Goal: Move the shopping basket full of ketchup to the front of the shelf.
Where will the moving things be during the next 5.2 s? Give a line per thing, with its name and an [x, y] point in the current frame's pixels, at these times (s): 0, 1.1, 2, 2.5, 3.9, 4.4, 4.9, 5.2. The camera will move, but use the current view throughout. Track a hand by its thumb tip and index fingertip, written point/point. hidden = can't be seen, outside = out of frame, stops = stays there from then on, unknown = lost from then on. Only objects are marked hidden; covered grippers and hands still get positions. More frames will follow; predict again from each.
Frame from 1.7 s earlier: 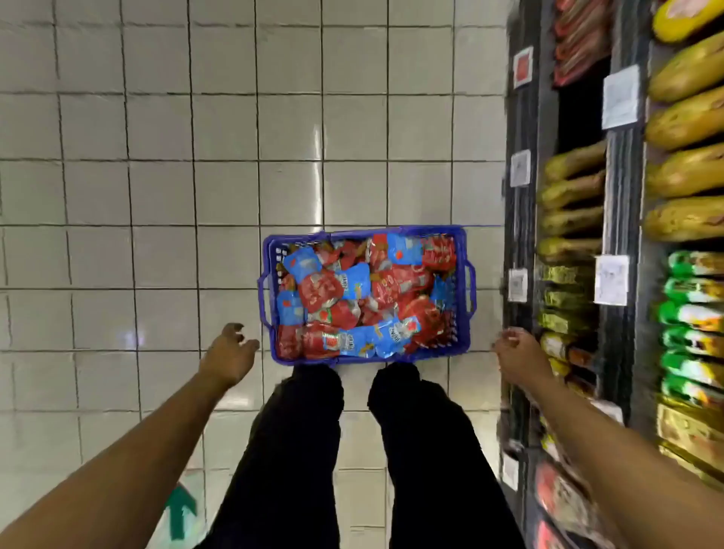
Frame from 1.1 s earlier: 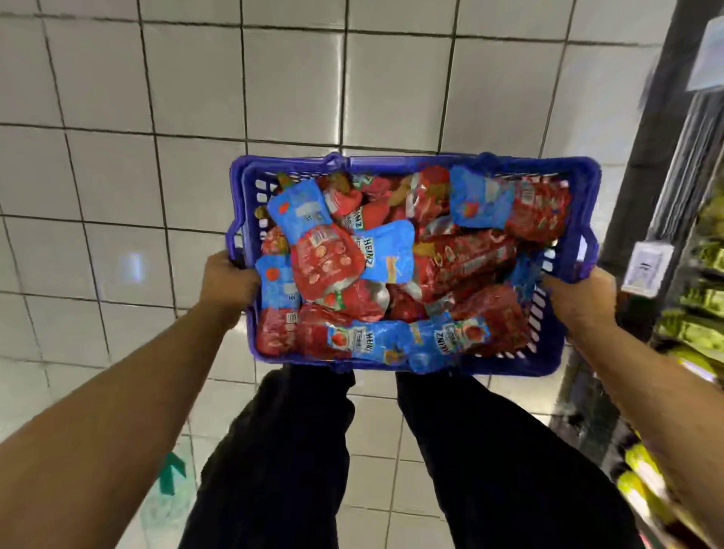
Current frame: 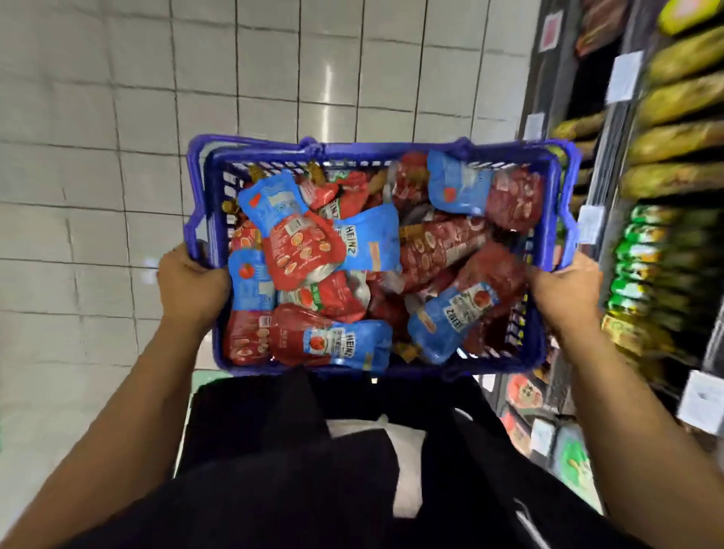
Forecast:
blue plastic shopping basket: [382, 258] outside outside outside outside outside outside outside
blue and red Heinz ketchup pouch: [292, 230] [292, 230] [292, 230] [292, 230] [292, 230] [292, 230] outside outside
blue and red Heinz ketchup pouch: [466, 303] [466, 303] [466, 303] [466, 303] [466, 303] [466, 303] outside outside
left hand: [235, 259]/[229, 265] outside unknown
right hand: [523, 263]/[537, 276] outside outside unknown

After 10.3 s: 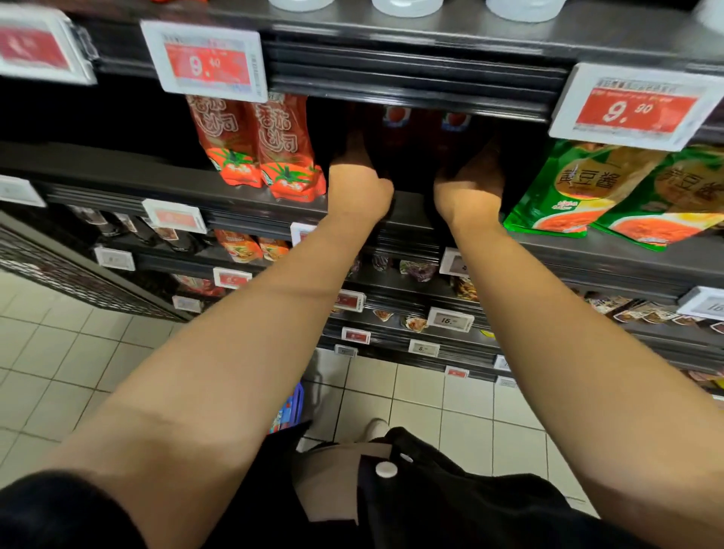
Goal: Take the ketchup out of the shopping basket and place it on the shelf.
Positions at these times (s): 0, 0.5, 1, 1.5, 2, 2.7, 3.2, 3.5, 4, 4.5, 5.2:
blue and red Heinz ketchup pouch: [195, 437] [195, 437] [195, 437] [195, 437] [192, 431] [187, 420] [88, 353] [97, 336] [228, 305] [339, 278] [372, 184]
blue and red Heinz ketchup pouch: hidden [261, 373] [261, 373] [261, 373] [262, 370] [226, 380] [145, 381] [145, 388] [311, 370] [476, 302] [479, 212]
left hand: [376, 173]/[358, 137] [219, 301]/[222, 286] [94, 451]/[99, 449] [171, 461]/[166, 462] [204, 420]/[188, 449] [199, 415]/[178, 425] [93, 349]/[95, 354] [116, 343]/[104, 321] [195, 280]/[194, 262] [318, 286]/[343, 280] [385, 225]/[370, 184]
right hand: [447, 160]/[499, 137] [428, 252]/[426, 234] [251, 418]/[254, 410] [255, 372]/[253, 367] [259, 388]/[268, 367] [224, 390]/[226, 377] [148, 379]/[152, 376] [151, 394]/[153, 368] [290, 353]/[304, 324] [470, 282]/[416, 268] [450, 220]/[454, 196]

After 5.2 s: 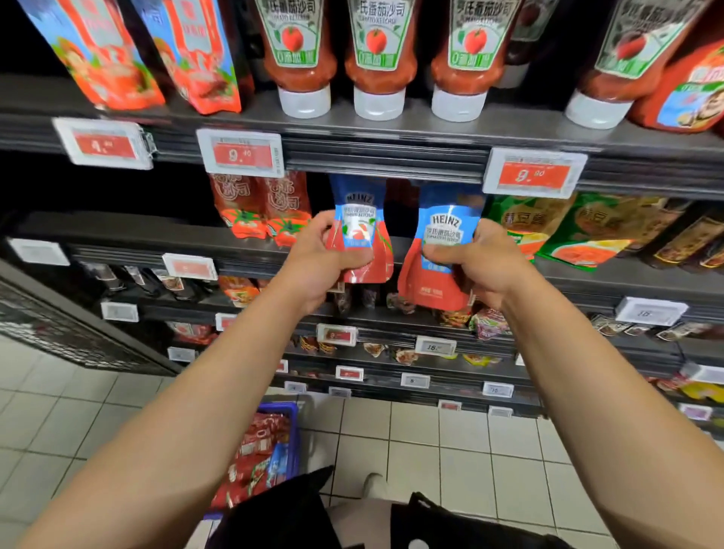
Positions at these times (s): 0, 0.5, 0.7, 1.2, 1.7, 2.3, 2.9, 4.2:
blue and red Heinz ketchup pouch: [360, 230] [374, 213] [372, 211] [380, 200] [376, 199] [372, 194] stops
blue and red Heinz ketchup pouch: [443, 247] [439, 216] [438, 212] [423, 202] [422, 202] [420, 198] stops
left hand: [372, 261]/[357, 230] [378, 230]/[360, 214] [376, 226]/[356, 222] [356, 223]/[356, 188] [357, 222]/[350, 192] [367, 225]/[343, 195] [191, 423]/[193, 415] [166, 495]/[147, 483]
right hand: [423, 255]/[424, 236] [426, 218]/[431, 223] [421, 235]/[448, 227] [438, 213]/[444, 198] [438, 216]/[449, 202] [425, 229]/[451, 206] [364, 324]/[366, 314] [201, 452]/[214, 421]

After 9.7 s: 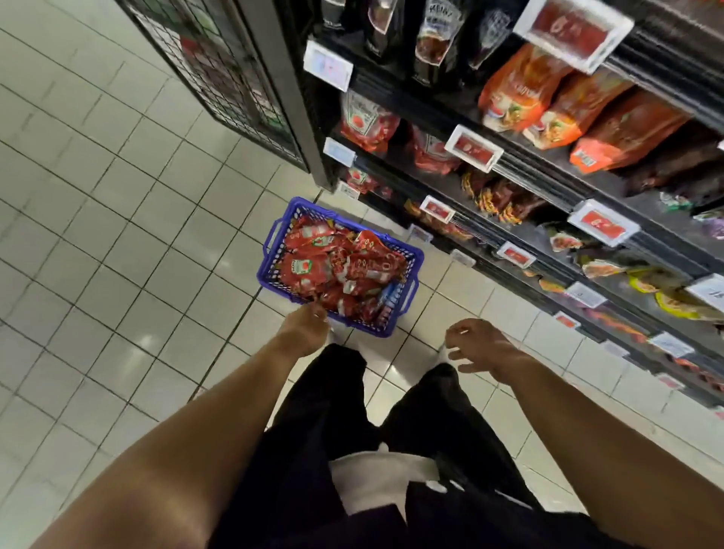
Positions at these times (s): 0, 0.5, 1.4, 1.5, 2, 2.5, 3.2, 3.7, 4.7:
blue and red Heinz ketchup pouch: hidden [377, 295] [384, 294] [384, 288] [384, 243] [496, 244] outside outside outside
blue and red Heinz ketchup pouch: hidden [384, 298] [392, 297] [397, 289] [442, 215] [637, 200] outside outside outside
left hand: [322, 324]/[324, 319] [359, 331]/[355, 311] [380, 294]/[379, 291] [377, 288]/[377, 286] [374, 209]/[392, 224] [501, 183]/[539, 186] outside outside outside
right hand: [444, 340]/[444, 337] [395, 309]/[403, 296] [398, 290]/[397, 284] [402, 288]/[402, 283] [471, 197]/[478, 193] outside/[712, 118] outside outside outside

